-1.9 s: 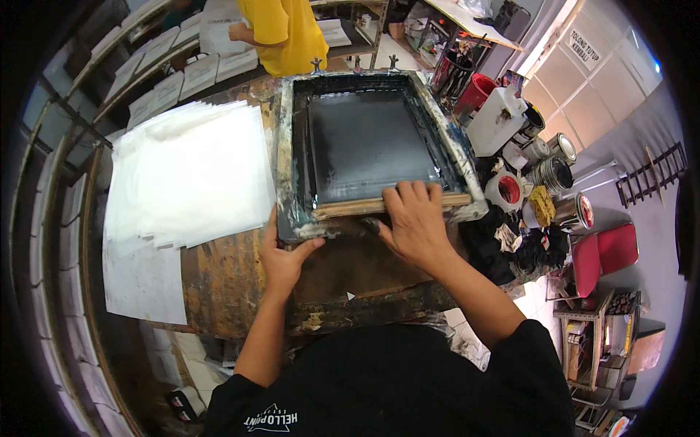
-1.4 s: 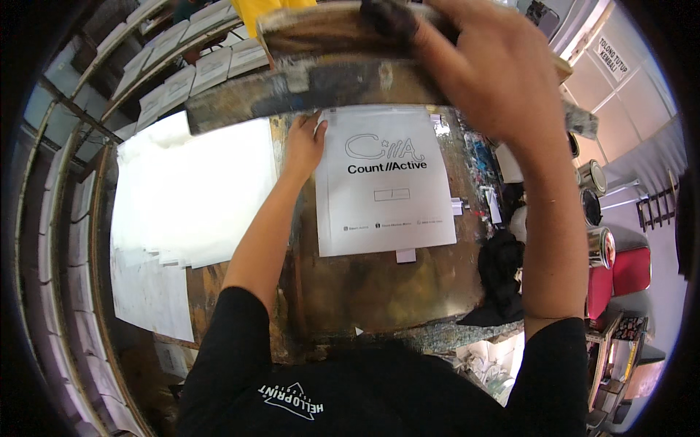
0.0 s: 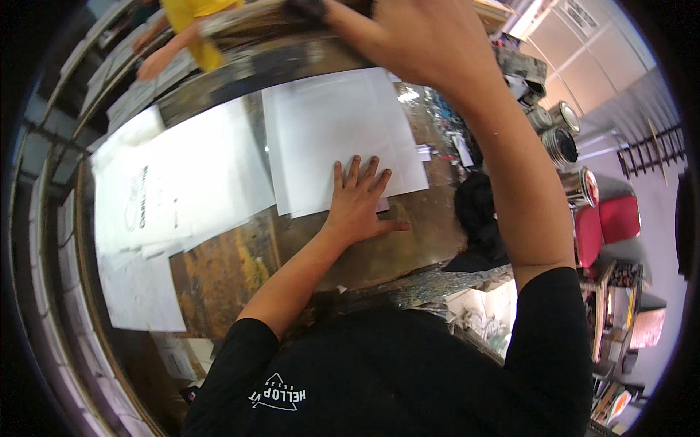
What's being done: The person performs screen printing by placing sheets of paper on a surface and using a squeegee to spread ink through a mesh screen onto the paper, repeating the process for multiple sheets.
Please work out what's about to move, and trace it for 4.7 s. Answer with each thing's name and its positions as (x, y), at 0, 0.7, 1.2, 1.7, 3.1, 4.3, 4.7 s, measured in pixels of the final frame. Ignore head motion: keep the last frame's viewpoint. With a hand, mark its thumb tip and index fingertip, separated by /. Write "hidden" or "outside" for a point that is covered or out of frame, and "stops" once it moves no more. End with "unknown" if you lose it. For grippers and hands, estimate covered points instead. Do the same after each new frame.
wooden squeegee: (355, 13) (276, 28) (372, 184) (345, 93) outside (336, 1) (353, 73)
ink-stained mesh screen frame: (350, 49) (343, 52) (350, 136) (346, 138) outside (332, 32) (364, 18)
white paper sheet: (345, 142) (347, 140) hidden hidden (344, 129) (149, 200) (149, 200)
white paper sheet: (219, 164) (219, 164) (219, 164) (219, 164) (219, 164) (341, 135) (353, 133)
left hand: (404, 229)/(384, 170) (404, 206)/(374, 152) (315, 248)/(263, 209) (317, 265)/(267, 223) (294, 89)/(291, 88) (406, 220)/(382, 165) (419, 232)/(401, 178)
right hand: (314, 2)/(377, 18) outside/(363, 15) (386, 191)/(376, 169) (352, 88)/(343, 83) outside outside/(379, 2) outside

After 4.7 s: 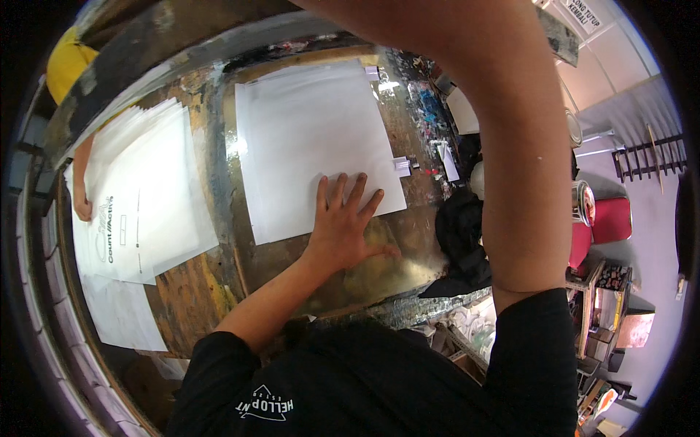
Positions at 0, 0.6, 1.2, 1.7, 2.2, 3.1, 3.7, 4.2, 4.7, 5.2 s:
wooden squeegee: (303, 90) (335, 168) (312, 70) (330, 162) (350, 217) outside (305, 14) outside outside outside
ink-stained mesh screen frame: (290, 20) (307, 135) (313, 144) (319, 138) (315, 139) (203, 16) (269, 71) (269, 52) stops
white paper sheet: (317, 151) hidden hidden hidden hidden (284, 151) (117, 247) (132, 231) stops
white paper sheet: (175, 186) (175, 186) (175, 186) (175, 186) (175, 186) (175, 186) (175, 186) (313, 148) (315, 150) (312, 163)
left hand: (396, 254)/(377, 193) (263, 266)/(218, 223) (290, 286)/(234, 244) (286, 277)/(237, 240) (280, 263)/(236, 228) (211, 132)/(211, 131) (166, 255)/(132, 241) (377, 252)/(359, 187) (395, 261)/(384, 197) (373, 264)/(353, 194)

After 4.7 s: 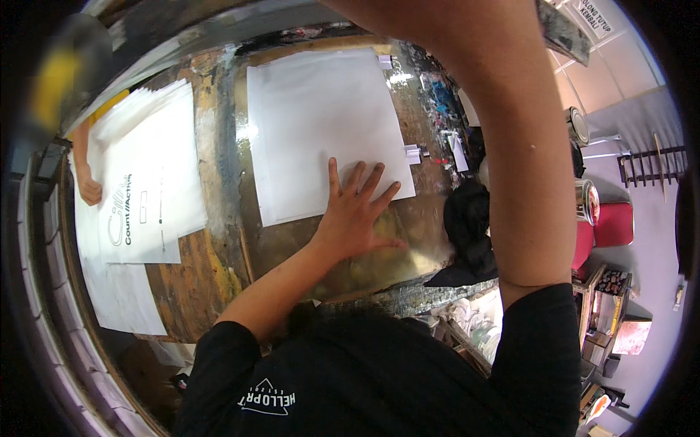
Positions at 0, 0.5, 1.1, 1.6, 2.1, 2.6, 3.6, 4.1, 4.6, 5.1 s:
wooden squeegee: outside outside (337, 43) (356, 198) (326, 68) (352, 169) (342, 55) outside hidden hidden
ink-stained mesh screen frame: (300, 25) (300, 26) (321, 90) (329, 126) (324, 132) (327, 126) (301, 67) (277, 15) (262, 10) (325, 10)
white paper sheet: (326, 133) (323, 144) (319, 168) hidden hidden hidden (290, 122) (130, 222) (88, 274) (88, 274)
white paper sheet: hidden (139, 179) (139, 179) (139, 179) (139, 179) (139, 179) (139, 179) (139, 179) (320, 133) (331, 135)
left hand: (401, 248)/(392, 183) (380, 249)/(363, 178) (279, 197)/(213, 152) (294, 254)/(241, 215) (291, 270)/(238, 224) (283, 257)/(224, 213) (219, 90)/(218, 90) (104, 240)/(95, 244) (360, 234)/(337, 166) (406, 244)/(391, 173)

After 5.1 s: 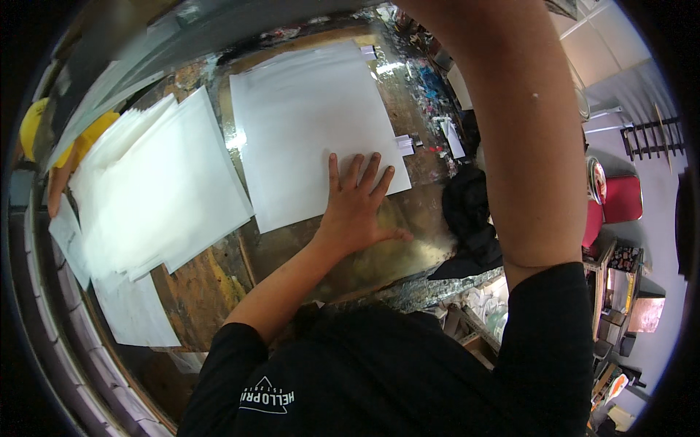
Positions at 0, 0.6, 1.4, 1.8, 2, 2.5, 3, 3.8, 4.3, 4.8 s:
wooden squeegee: hidden (318, 99) (319, 133) (341, 190) (328, 175) (257, 73) hidden outside hidden hidden
ink-stained mesh screen frame: (252, 16) (313, 126) (317, 132) (319, 125) (297, 124) outside outside (238, 17) (235, 11) (297, 95)
white paper sheet: (317, 133) hidden hidden hidden (283, 241) (301, 100) (301, 118) (129, 253) stops
white paper sheet: (197, 180) (197, 180) (197, 180) (197, 180) (197, 180) (197, 180) (197, 180) (197, 180) (324, 132) (319, 133)
left hand: (407, 237)/(385, 165) (282, 260)/(228, 223) (285, 266)/(239, 233) (276, 255)/(229, 223) (220, 242)/(178, 203) (230, 64)/(230, 60) (234, 83)/(230, 88) (210, 237)/(173, 216) (404, 231)/(382, 164) (395, 224)/(368, 158)

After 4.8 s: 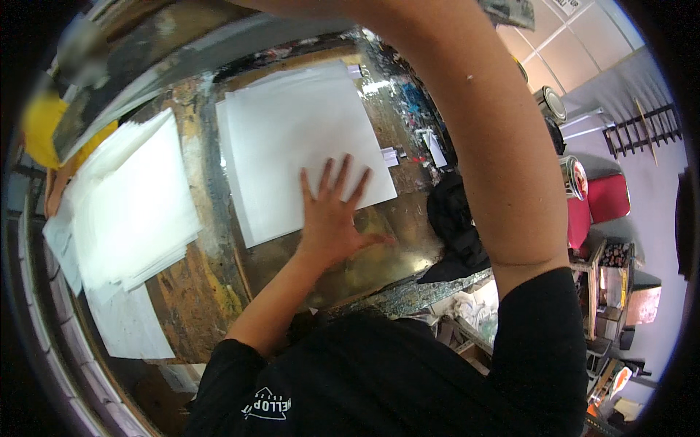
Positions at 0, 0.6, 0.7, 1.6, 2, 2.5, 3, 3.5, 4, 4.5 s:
wooden squeegee: hidden (333, 207) (328, 194) (333, 187) (280, 18) (272, 1) outside (272, 14) hidden hidden
ink-stained mesh screen frame: (290, 112) (306, 143) (305, 146) (305, 146) (257, 80) outside (239, 50) (249, 71) (247, 31) (258, 32)
white paper sheet: (308, 147) hidden hidden hidden (274, 182) (308, 143) (181, 223) (143, 253) stops
white paper sheet: hidden hidden hidden hidden hidden hidden (257, 181) (273, 202) (312, 138) (315, 139)
left hand: (382, 232)/(354, 171) (283, 268)/(230, 236) (285, 274)/(231, 241) (269, 268)/(214, 236) (168, 143)/(173, 133) (239, 80)/(234, 97) (122, 273)/(130, 268) (254, 216)/(251, 204) (355, 187)/(337, 136) (364, 187)/(343, 129)

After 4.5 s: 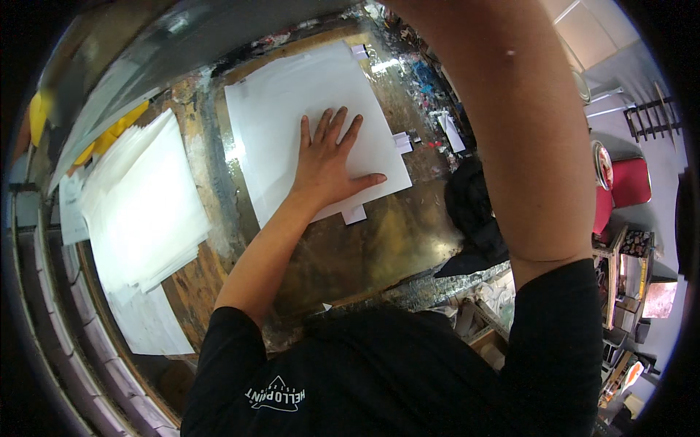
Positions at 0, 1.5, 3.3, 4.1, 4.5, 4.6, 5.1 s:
wooden squeegee: hidden (304, 88) hidden outside hidden hidden hidden
ink-stained mesh screen frame: (219, 27) (323, 141) (185, 69) (223, 48) (196, 65) (184, 71) (169, 86)
white paper sheet: (315, 133) hidden (298, 142) (139, 261) stops
white paper sheet: (153, 202) (153, 202) (153, 202) (161, 193) (319, 136) (316, 138) (314, 142)
left hand: (379, 175)/(354, 114) (291, 269)/(246, 240) (188, 143)/(189, 151) (252, 242)/(217, 196) (401, 241)/(376, 170) (415, 241)/(392, 168) (404, 221)/(363, 151)

